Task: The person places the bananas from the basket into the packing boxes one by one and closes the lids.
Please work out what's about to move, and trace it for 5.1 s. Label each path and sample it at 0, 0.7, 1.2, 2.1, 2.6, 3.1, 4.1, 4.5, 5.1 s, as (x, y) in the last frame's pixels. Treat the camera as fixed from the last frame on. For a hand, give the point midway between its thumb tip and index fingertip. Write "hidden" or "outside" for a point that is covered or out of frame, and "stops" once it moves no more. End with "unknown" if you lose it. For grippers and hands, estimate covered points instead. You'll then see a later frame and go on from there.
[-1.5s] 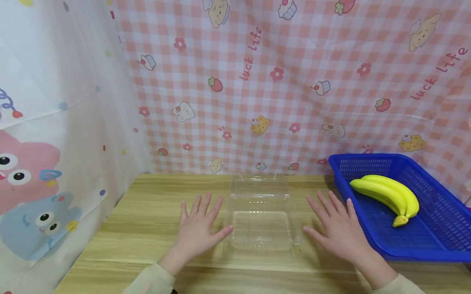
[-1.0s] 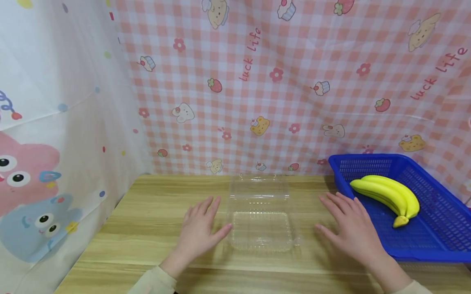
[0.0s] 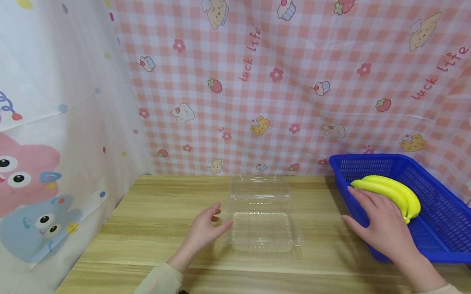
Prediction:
right hand: (336, 200) (356, 194) (365, 188) (373, 176) (374, 172) (375, 171) (366, 173) (365, 177) (364, 181)

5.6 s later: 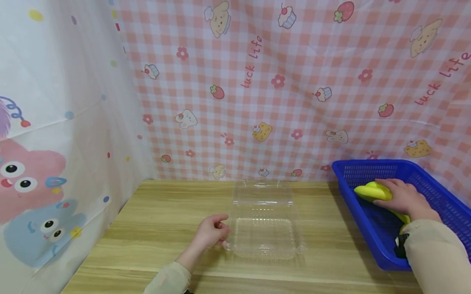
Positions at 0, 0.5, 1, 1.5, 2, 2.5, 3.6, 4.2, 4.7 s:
yellow banana bunch: (388, 197) (388, 198) (389, 198) (390, 198) (391, 196) (392, 192) (388, 177) (377, 171) (364, 169)
right hand: (368, 189) (368, 190) (370, 191) (370, 192) (371, 189) (372, 183) (369, 169) (358, 163) (345, 163)

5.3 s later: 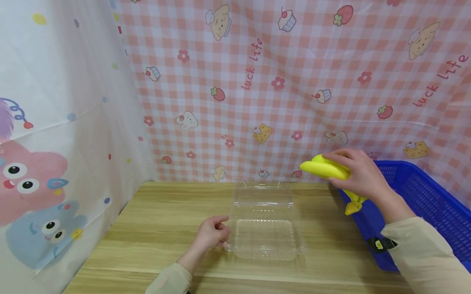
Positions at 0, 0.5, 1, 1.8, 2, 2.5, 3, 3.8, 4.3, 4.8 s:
yellow banana bunch: (339, 173) (318, 181) (298, 191) (276, 203) (273, 207) (269, 215) (268, 220) (265, 226) stops
right hand: (321, 167) (301, 176) (283, 186) (262, 199) (259, 203) (256, 210) (253, 217) (251, 225) (251, 223) (254, 220)

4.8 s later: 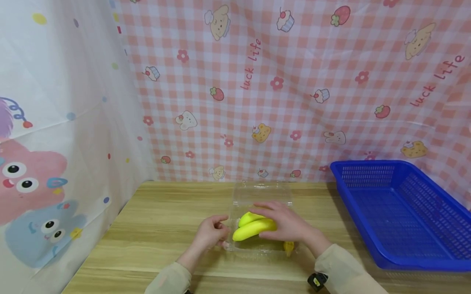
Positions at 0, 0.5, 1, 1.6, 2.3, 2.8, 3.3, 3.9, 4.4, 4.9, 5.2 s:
clear plastic clamshell box: (263, 224) (263, 224) (263, 224) (263, 224) (263, 224) (263, 224) (263, 224) (263, 221) (263, 215) (264, 211) (264, 210)
left hand: (229, 220) (229, 220) (227, 216) (225, 203) (226, 194) (225, 192) (227, 192) (231, 190) (231, 185) stops
right hand: (252, 219) (262, 213) (278, 201) (292, 191) (296, 189) (295, 189) (293, 189) (290, 189) (291, 182) stops

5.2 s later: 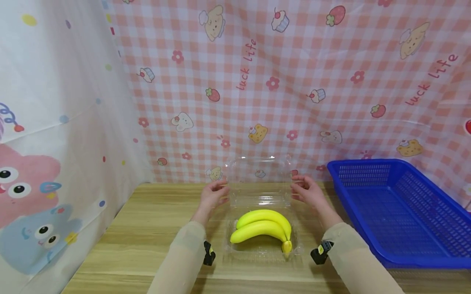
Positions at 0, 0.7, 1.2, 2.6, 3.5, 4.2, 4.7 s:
clear plastic clamshell box: (261, 212) (261, 213) (261, 215) (262, 226) stops
left hand: (228, 184) (228, 185) (227, 188) (224, 204) (225, 213) (225, 219) (224, 219)
right hand: (289, 179) (290, 182) (291, 186) (294, 207) (294, 215) stops

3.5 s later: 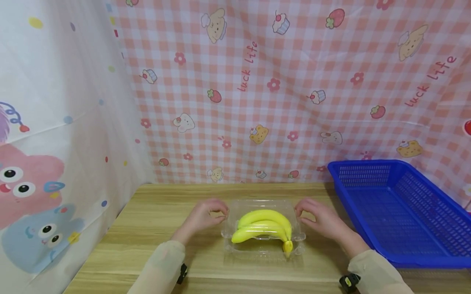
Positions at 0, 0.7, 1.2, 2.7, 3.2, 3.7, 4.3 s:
left hand: (226, 213) (226, 218) (225, 219) (222, 223) (225, 231) (227, 233) (227, 235)
right hand: (295, 215) (295, 218) (295, 217) (300, 222) (299, 228) (296, 232) (295, 236)

